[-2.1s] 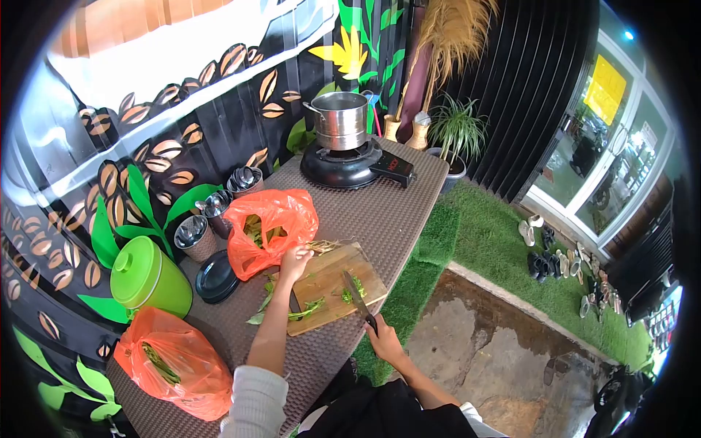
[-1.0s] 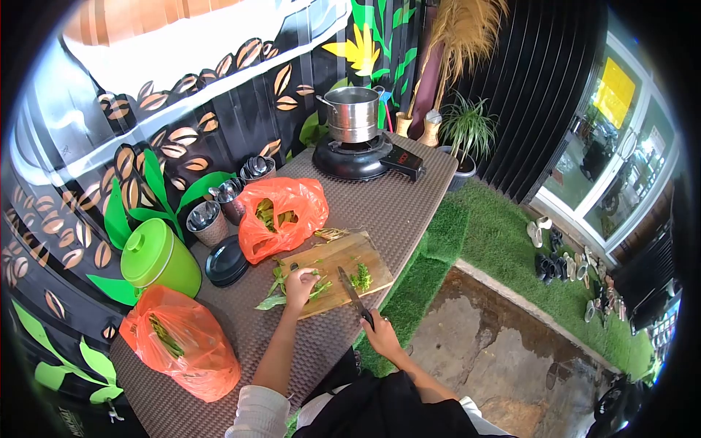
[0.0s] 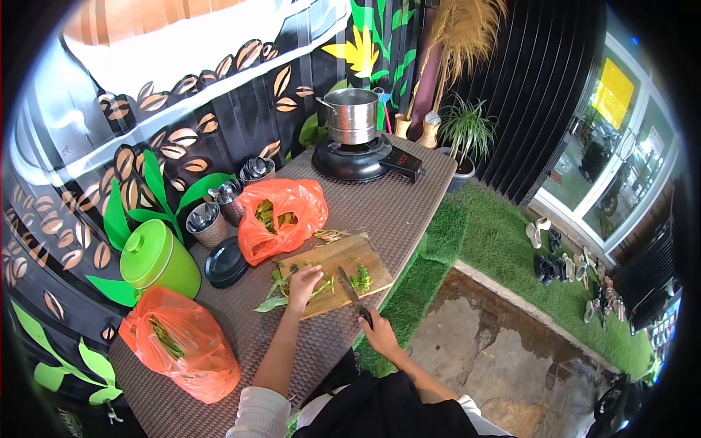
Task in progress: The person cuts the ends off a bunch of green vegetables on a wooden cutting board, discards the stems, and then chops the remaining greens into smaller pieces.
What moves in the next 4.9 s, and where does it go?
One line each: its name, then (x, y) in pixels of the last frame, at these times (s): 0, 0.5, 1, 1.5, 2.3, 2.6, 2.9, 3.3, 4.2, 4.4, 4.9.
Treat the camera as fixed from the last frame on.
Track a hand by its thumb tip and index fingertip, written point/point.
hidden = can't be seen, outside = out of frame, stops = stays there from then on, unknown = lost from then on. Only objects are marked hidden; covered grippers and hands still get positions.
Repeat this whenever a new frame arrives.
kitchen knife with black handle: (353, 295) (353, 294) (352, 295) (354, 289) (352, 283) (354, 283) (352, 285) (351, 284) (348, 281) (349, 284) (349, 289)
bunch of thin green stems: (322, 287) (328, 286) (329, 277) (335, 291) (331, 290) (336, 292) stops
left hand: (318, 270)/(318, 263) (328, 285)/(331, 282) (331, 277)/(328, 275) (340, 290)/(338, 290) (333, 284)/(330, 282) (343, 288)/(342, 285) stops
right hand: (361, 316)/(369, 314) (363, 316)/(369, 313) (362, 317)/(369, 315) (366, 309)/(372, 304) (364, 303)/(371, 296) (363, 302)/(371, 297) (359, 307)/(365, 302) (357, 302)/(365, 298) (353, 300)/(361, 297) (353, 304)/(360, 298) (352, 309)/(360, 303)

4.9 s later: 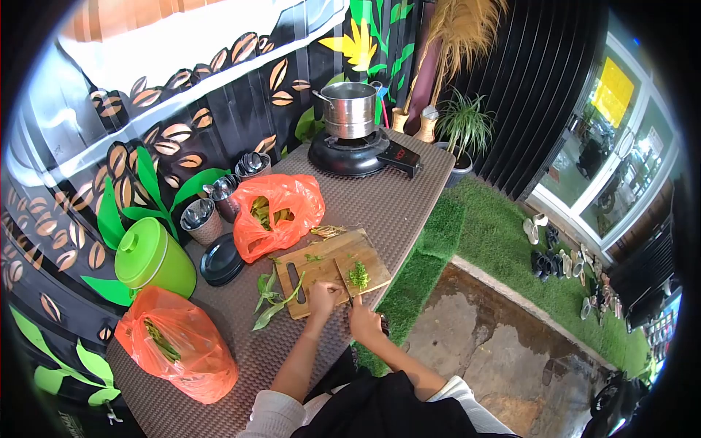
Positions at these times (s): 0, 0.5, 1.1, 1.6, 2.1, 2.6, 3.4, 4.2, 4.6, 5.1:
left hand: (341, 286)/(340, 282) (342, 288)/(339, 286) (340, 287)/(340, 282) (339, 287)/(335, 284) (340, 292)/(336, 289) (337, 289)/(330, 285) (335, 290)/(327, 289) (341, 283)/(336, 281) stops

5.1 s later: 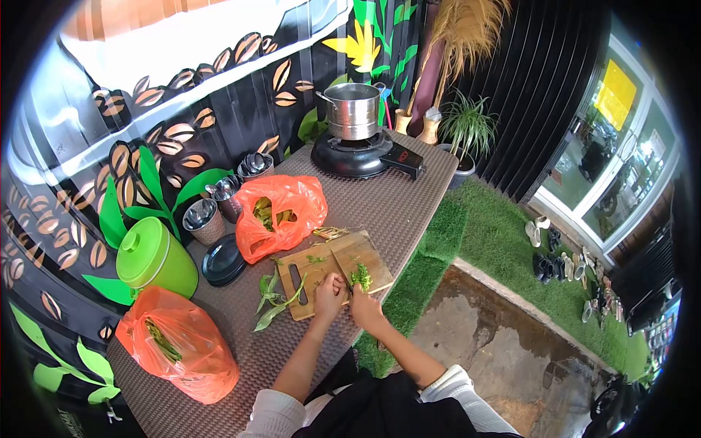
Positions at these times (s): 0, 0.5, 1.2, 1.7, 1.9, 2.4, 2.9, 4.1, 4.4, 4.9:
kitchen knife with black handle: (344, 276) (344, 277) (344, 279) (343, 282) (340, 286) (341, 281) (348, 283) (330, 297) (341, 287) (350, 284)
small green sprig: (315, 260) (315, 260) (315, 260) (315, 260) (315, 260) (315, 260) (320, 257) (309, 267) (314, 277) (329, 292)
left hand: (343, 285)/(340, 281) (343, 284)/(339, 281) (338, 287)/(336, 283) (339, 286)/(334, 281) (340, 286)/(334, 282) (339, 287)/(330, 283) (330, 262)/(329, 259) (316, 267)/(310, 265) (321, 274)/(317, 271) (332, 288)/(329, 286)
right hand: (352, 296)/(358, 290) (352, 299)/(358, 292) (349, 301)/(357, 293) (353, 305)/(359, 296) (350, 309)/(354, 300) (347, 302)/(355, 296) (353, 304)/(364, 289) (340, 310)/(347, 304) (351, 306)/(358, 300) (358, 305)/(366, 294)

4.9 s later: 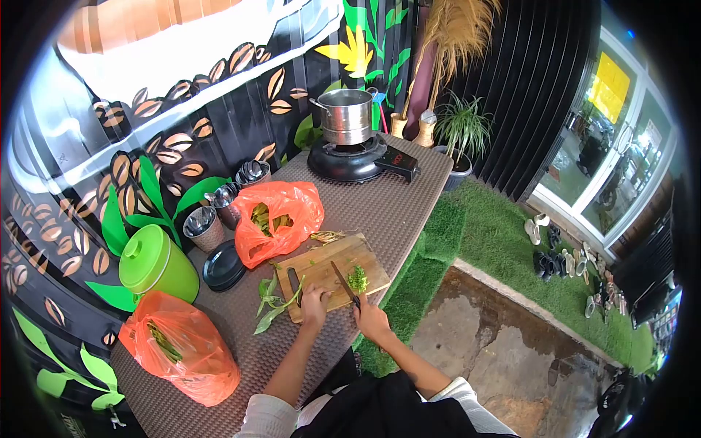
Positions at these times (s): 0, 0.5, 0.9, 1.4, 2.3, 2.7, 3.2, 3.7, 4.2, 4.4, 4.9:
kitchen knife with black handle: (346, 286) (344, 285) (341, 282) (340, 285) (338, 287) stops
right hand: (355, 305)/(362, 295) (352, 305)/(358, 295) (348, 303)/(355, 294) (347, 306)/(353, 300) (343, 308)/(350, 299) (341, 308)/(349, 302) (342, 308)/(349, 300) (341, 304)/(348, 296) (342, 302)/(348, 295) (338, 309)/(344, 302) (345, 310)/(349, 302)

